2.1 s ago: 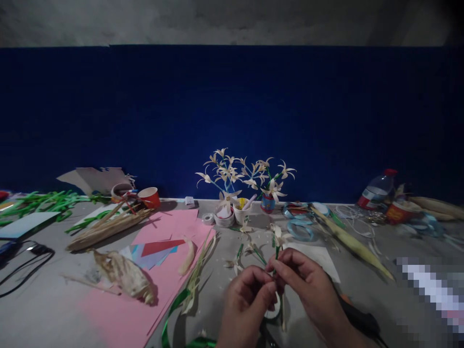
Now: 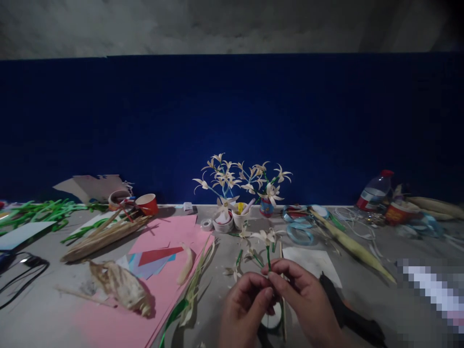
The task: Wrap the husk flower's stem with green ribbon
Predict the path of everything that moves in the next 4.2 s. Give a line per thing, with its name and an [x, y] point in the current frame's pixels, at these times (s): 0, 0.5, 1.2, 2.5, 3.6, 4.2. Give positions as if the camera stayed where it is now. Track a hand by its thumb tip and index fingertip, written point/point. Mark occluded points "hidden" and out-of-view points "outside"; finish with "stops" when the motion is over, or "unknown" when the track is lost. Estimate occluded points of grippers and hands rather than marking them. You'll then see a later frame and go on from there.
open husk flower with green stem: [268, 254] [265, 253] [262, 257] [251, 251] [241, 256] [242, 258]
left hand: [273, 287]/[271, 290] [268, 282]/[266, 283] [265, 286]/[269, 274] [260, 276]/[254, 273] [245, 267]/[242, 270] [246, 271]/[245, 274]
right hand: [269, 271]/[268, 278] [269, 271]/[266, 272] [271, 269]/[267, 277] [263, 284]/[260, 288] [256, 302]/[261, 322] [259, 300]/[263, 321]

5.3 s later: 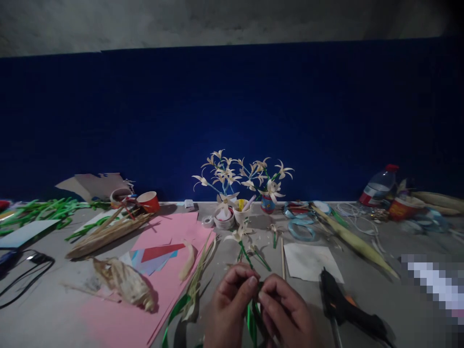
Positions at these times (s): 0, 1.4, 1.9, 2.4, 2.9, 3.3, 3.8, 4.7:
open husk flower with green stem: [245, 253] [238, 270] [225, 267] [229, 267] [238, 260] [255, 255] stops
small husk flower bud with green stem: [274, 235] [274, 235] [274, 235] [274, 237] [276, 243] [283, 261] [284, 260] [284, 265]
left hand: [255, 279]/[252, 280] [232, 286]/[228, 298] [225, 283]/[222, 297] [231, 283]/[228, 291] [240, 275]/[237, 283] [261, 271]/[256, 278] [260, 276]/[261, 279] [261, 274]/[261, 282]
right hand: [261, 289]/[263, 309] [265, 261]/[268, 262] [263, 262]/[266, 260] [270, 246]/[271, 244] unknown

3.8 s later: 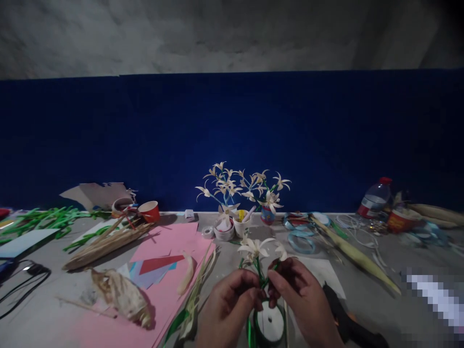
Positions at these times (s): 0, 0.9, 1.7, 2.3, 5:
open husk flower with green stem: [257, 265] [256, 265] [253, 264] [223, 263] [278, 288]
small husk flower bud with green stem: [279, 259] [278, 261] [276, 261] [280, 272] hidden
loose green ribbon strip: [175, 325] [175, 325] [175, 325] [175, 325] [288, 339]
left hand: [260, 286]/[261, 289] [261, 284]/[261, 293] [258, 281]/[255, 290] [225, 283]/[222, 292] [280, 318]/[273, 319]
right hand: [269, 270]/[272, 276] [268, 271]/[270, 280] [262, 275]/[265, 279] [280, 275]/[287, 284] unknown

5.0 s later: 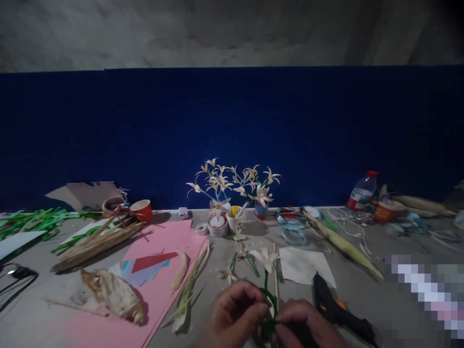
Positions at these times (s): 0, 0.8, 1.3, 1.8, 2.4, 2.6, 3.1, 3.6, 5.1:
open husk flower with green stem: [266, 277] [238, 262] [238, 267] [261, 266] [263, 267] [263, 267] [264, 268] [260, 266] [257, 258]
small husk flower bud with green stem: hidden [272, 263] [271, 265] [283, 266] [280, 274] [279, 272] [277, 270] [273, 271] [271, 264]
loose green ribbon strip: [270, 322] [270, 292] [259, 295] [253, 322] [251, 323] [251, 324] stops
left hand: [266, 304]/[261, 307] [239, 277]/[235, 282] [237, 288]/[234, 294] [263, 287]/[258, 292] [259, 290]/[259, 290] [260, 291]/[259, 290] [260, 296]/[261, 292] [259, 293]/[261, 289] [254, 283]/[257, 293]

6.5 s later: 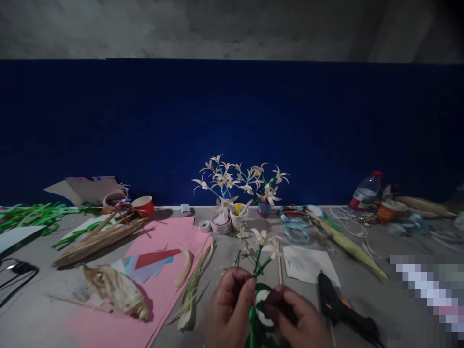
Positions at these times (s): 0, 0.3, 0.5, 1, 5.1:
open husk flower with green stem: [259, 254] [260, 255] [266, 260] [271, 261] [276, 257]
small husk flower bud with green stem: [270, 257] [272, 258] [279, 263] [282, 266] [288, 260]
loose green ribbon strip: [254, 319] [255, 325] [266, 293] [266, 289] [254, 305]
left hand: [253, 279]/[251, 287] [256, 278]/[255, 291] [263, 282]/[263, 294] [264, 289]/[266, 297] [260, 282]/[267, 292]
right hand: [263, 307]/[265, 308] [273, 303]/[273, 310] [270, 288]/[272, 300] [270, 284]/[275, 294] unknown

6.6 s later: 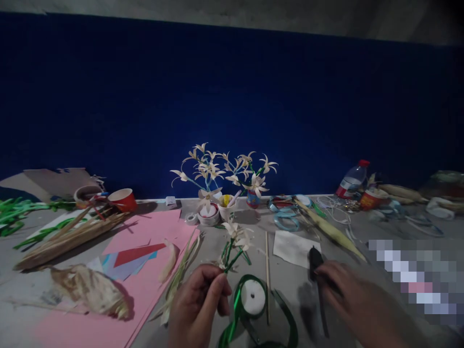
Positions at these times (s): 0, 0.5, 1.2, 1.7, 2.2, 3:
open husk flower with green stem: [230, 248] [258, 259] [258, 260] [264, 261] stops
small husk flower bud with green stem: [241, 250] [268, 266] [269, 269] [276, 264] stops
loose green ribbon strip: [235, 314] [265, 285] [258, 287] [257, 285] stops
black hot glue gun: [319, 270] [326, 276] stops
left hand: [222, 272]/[225, 286] [250, 283]/[252, 298] [252, 287]/[251, 297] [249, 290]/[253, 296] stops
right hand: [320, 284]/[313, 277] [286, 301]/[280, 302] [265, 298]/[267, 279] [260, 292]/[262, 304] [261, 291]/[267, 297] [257, 284]/[261, 289]

